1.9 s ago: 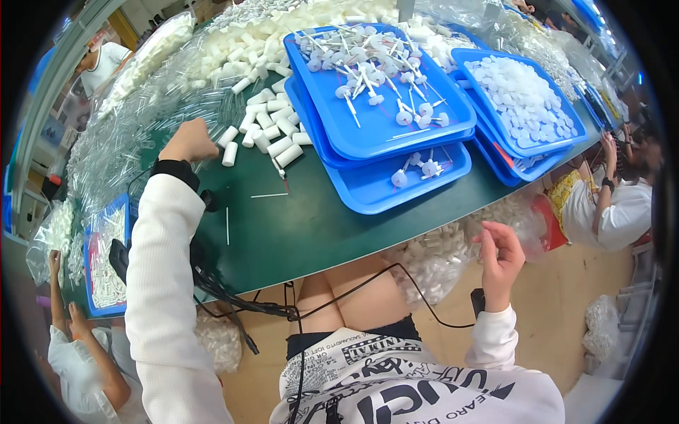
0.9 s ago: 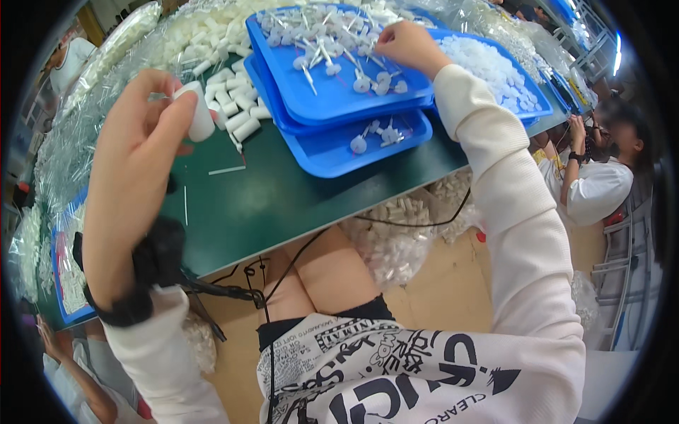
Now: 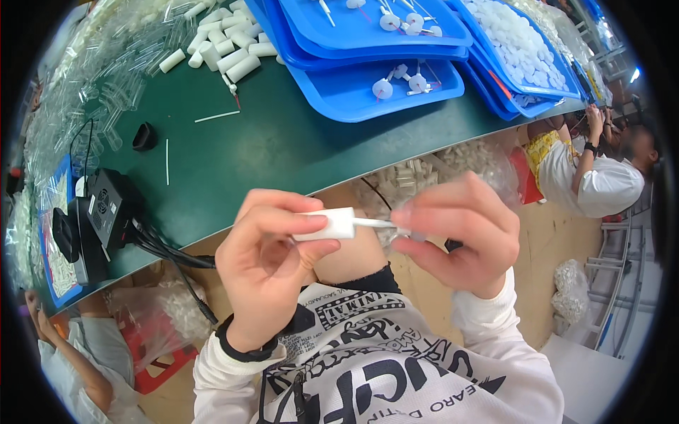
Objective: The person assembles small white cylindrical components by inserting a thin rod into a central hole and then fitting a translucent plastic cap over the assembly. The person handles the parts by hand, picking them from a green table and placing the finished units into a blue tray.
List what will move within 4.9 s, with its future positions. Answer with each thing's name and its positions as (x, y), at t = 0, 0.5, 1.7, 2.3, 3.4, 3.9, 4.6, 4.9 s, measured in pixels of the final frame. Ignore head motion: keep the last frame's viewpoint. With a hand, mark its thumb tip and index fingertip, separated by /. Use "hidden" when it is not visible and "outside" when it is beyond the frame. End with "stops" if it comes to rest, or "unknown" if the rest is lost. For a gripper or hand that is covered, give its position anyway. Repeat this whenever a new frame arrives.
white foam cylinder: (327, 224) (335, 237) (368, 216) (374, 221) (357, 222) (347, 247) (338, 260) (325, 250)
thin rod with translucent cap: (386, 224) (380, 238) (401, 201) (409, 202) (383, 204) (370, 239) (357, 246) (346, 232)
clear plastic tube: hidden (303, 285) (321, 245) (333, 237) (334, 231) (340, 248) (332, 261) (321, 251)
left hand: (324, 240)/(318, 221) (333, 247)/(330, 255) (343, 253)/(329, 227) (346, 250)/(333, 226) (341, 248)/(325, 224) (347, 258)/(334, 230) (349, 268)/(340, 236) (348, 255)/(337, 221)
right hand: (402, 233)/(405, 216) (370, 265)/(381, 221) (396, 213)/(381, 188) (397, 212)/(375, 196) (366, 218)/(354, 202) (370, 255)/(352, 225) (360, 261)/(359, 237) (352, 237)/(349, 223)

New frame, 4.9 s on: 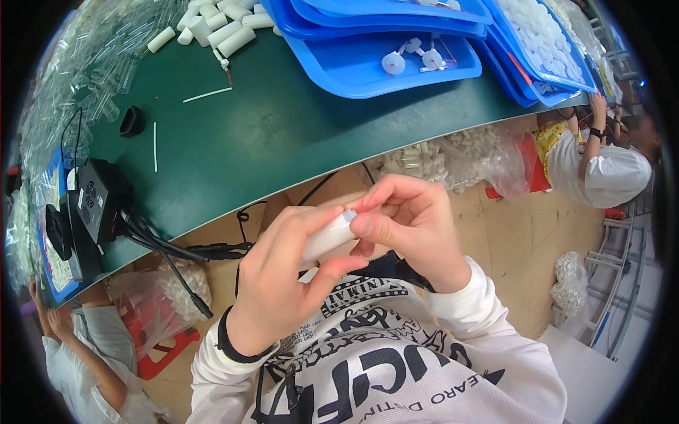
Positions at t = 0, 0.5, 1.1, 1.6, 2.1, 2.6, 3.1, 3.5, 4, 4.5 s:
white foam cylinder: (327, 238) (331, 258) (325, 246) (345, 263) (349, 283) (360, 272) (357, 277) (347, 249) (317, 221) (315, 212)
thin rod with translucent cap: (350, 220) (363, 249) (353, 233) (378, 251) (376, 275) (379, 263) (373, 272) (369, 240) (313, 201) (311, 196)
clear plastic tube: (323, 242) (327, 260) (322, 248) (342, 265) (345, 284) (357, 273) (355, 278) (344, 250) (318, 226) (315, 215)
left hand: (352, 246)/(341, 209) (346, 270)/(344, 236) (338, 253)/(338, 231) (355, 286)/(355, 246) (358, 298)/(361, 256) (361, 284)/(353, 240) (354, 289)/(352, 245) (344, 263)/(348, 219) (309, 217)/(320, 207) (299, 211)/(314, 198)
right hand: (358, 227)/(354, 210) (365, 269)/(360, 240) (352, 259)/(349, 222) (370, 271)/(374, 236) (382, 287)/(375, 263) (374, 287)/(372, 246) (375, 289)/(368, 256) (376, 253)/(368, 221) (392, 200)/(389, 182) (317, 225)/(303, 254)

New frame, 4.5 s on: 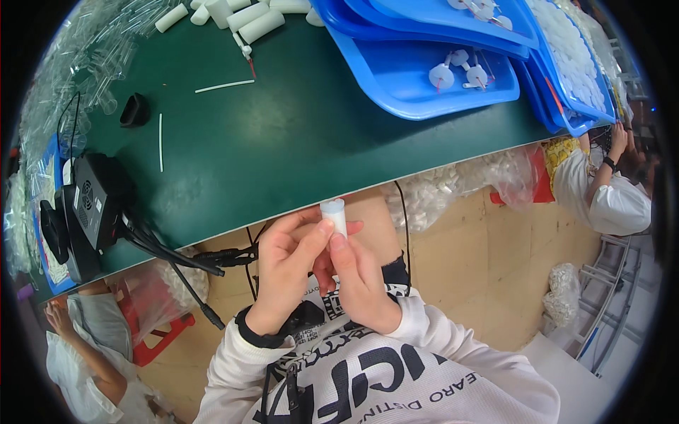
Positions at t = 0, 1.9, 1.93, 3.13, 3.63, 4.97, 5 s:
white foam cylinder: (335, 223) (377, 270) (380, 263) hidden hidden hidden hidden
thin rod with translucent cap: (332, 206) (410, 264) (411, 260) hidden hidden hidden hidden
clear plastic tube: (335, 226) (374, 270) (377, 264) hidden hidden hidden hidden
white foam cylinder: hidden hidden hidden (270, 23) (136, 37) (332, 262) (341, 266)
thin rod with translucent cap: hidden hidden hidden hidden hidden (525, 115) (526, 170)
left hand: (320, 222)/(334, 207) (356, 286)/(337, 272) (361, 279)/(347, 263) (274, 29)/(256, 23) (139, 53)/(130, 45) (353, 298)/(342, 208) (352, 305)/(335, 224)
right hand: (337, 237)/(319, 264) (394, 282)/(402, 252) (396, 277)/(405, 249) (435, 175)/(437, 173) (500, 178)/(500, 174) (553, 91)/(563, 26) (521, 200)/(572, 121)

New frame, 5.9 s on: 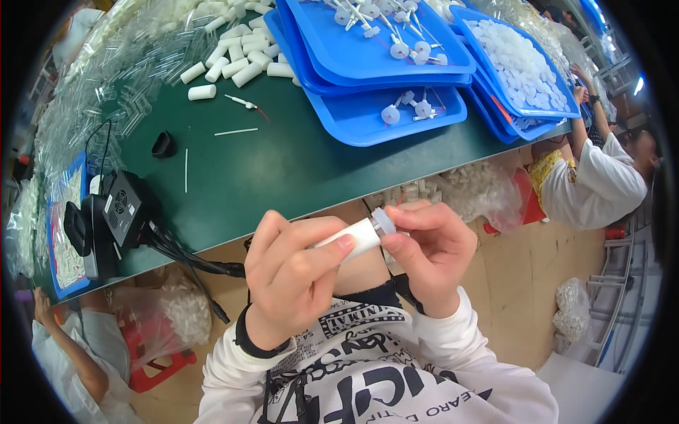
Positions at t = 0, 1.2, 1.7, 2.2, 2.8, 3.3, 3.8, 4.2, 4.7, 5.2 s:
white foam cylinder: (352, 240) (358, 237) (371, 236) (364, 236) (343, 253) (345, 268) (333, 253) (321, 241) (328, 251) (334, 251)
thin rod with translucent cap: (382, 222) (399, 235) (409, 238) (396, 235) (368, 240) (364, 263) (335, 240) (316, 228) (318, 238) (322, 240)
clear plastic tube: hidden (319, 256) (323, 239) (335, 239) (339, 255) (342, 269) (332, 257) (322, 243) (329, 252) (335, 252)
left hand: (333, 244)/(346, 242) (354, 255)/(348, 218) (332, 247)/(325, 220) (343, 253)/(335, 222) (341, 267)/(336, 238) (341, 279)/(340, 258) (331, 263)/(331, 241) (309, 247)/(317, 233) (313, 251)/(329, 237) (313, 250)/(335, 239)
right hand: (381, 245)/(390, 218) (378, 240)/(377, 208) (381, 250)/(390, 228) (371, 253)/(371, 216) (374, 251)/(375, 233) (369, 272)/(372, 262) (344, 239)/(344, 219) (324, 253)/(317, 266) (323, 258)/(325, 258) (325, 253)/(331, 258)

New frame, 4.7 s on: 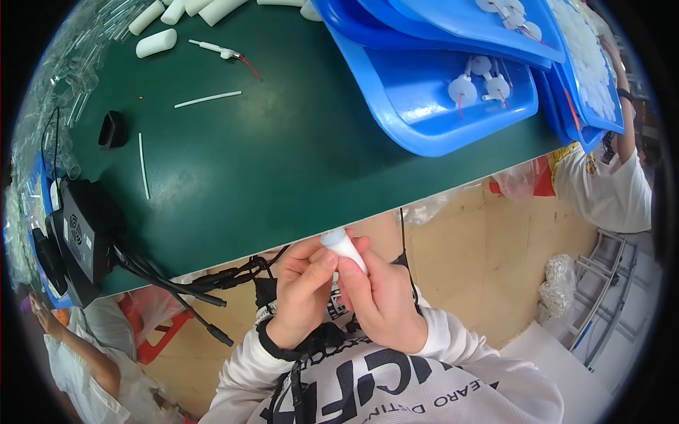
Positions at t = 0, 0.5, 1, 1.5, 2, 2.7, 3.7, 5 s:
white foam cylinder: (347, 253) (355, 257) (341, 260) (339, 258) (335, 294) (348, 299) (340, 256) (371, 300)
thin rod with translucent cap: (334, 236) (339, 242) (334, 232) (330, 231) (361, 276) (371, 281) (338, 233) (408, 296)
clear plastic tube: (348, 255) (356, 259) (342, 264) (340, 263) (333, 296) (346, 301) (340, 260) (367, 301)
left hand: (328, 256)/(347, 232) (329, 257)/(355, 236) (333, 243)/(336, 242) (315, 247)/(326, 244) (349, 303)/(326, 270) (361, 302)/(346, 279) (319, 251)/(331, 228) (373, 314)/(323, 292)
right hand: (341, 266)/(342, 259) (346, 267)/(350, 262) (360, 242)/(326, 290) (358, 237)/(339, 288) (384, 308)/(381, 251) (373, 288)/(373, 272) (353, 254)/(325, 293) (391, 312)/(390, 277)

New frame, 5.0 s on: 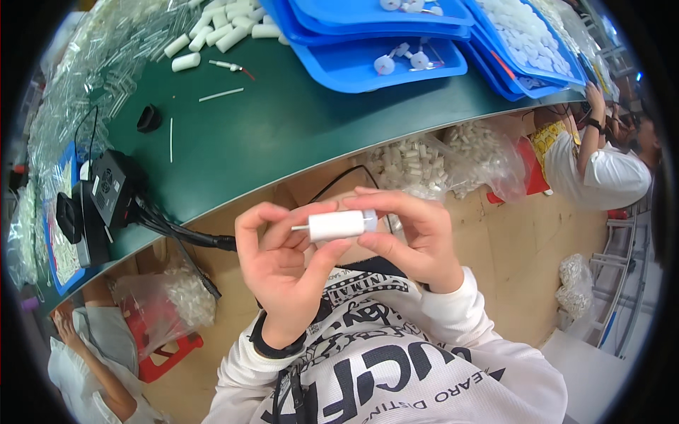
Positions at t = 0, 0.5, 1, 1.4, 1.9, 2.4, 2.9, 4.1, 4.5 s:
white foam cylinder: (335, 225) (353, 239) (350, 219) (356, 237) (356, 235) (376, 210) (383, 201) (402, 235) (399, 221)
thin rod with translucent cap: (369, 220) (388, 235) (379, 206) (387, 236) (384, 237) (400, 208) (408, 200) (435, 239) (428, 222)
clear plastic tube: (332, 226) (351, 240) (347, 221) (352, 238) (354, 236) (375, 210) (382, 201) (400, 235) (396, 221)
left hand: (340, 241)/(292, 210) (347, 255)/(319, 229) (346, 240)/(307, 219) (347, 255)/(323, 230) (342, 247)/(331, 235) (359, 230)/(353, 210) (371, 211)/(356, 200) (399, 251)/(369, 224) (386, 238)/(366, 219)
right hand: (359, 244)/(351, 204) (377, 255)/(373, 211) (375, 234)/(380, 207) (373, 253)/(374, 218) (372, 249)/(370, 217) (395, 218)/(405, 188) (400, 215)/(416, 200) (406, 253)/(438, 222) (406, 239)/(435, 213)

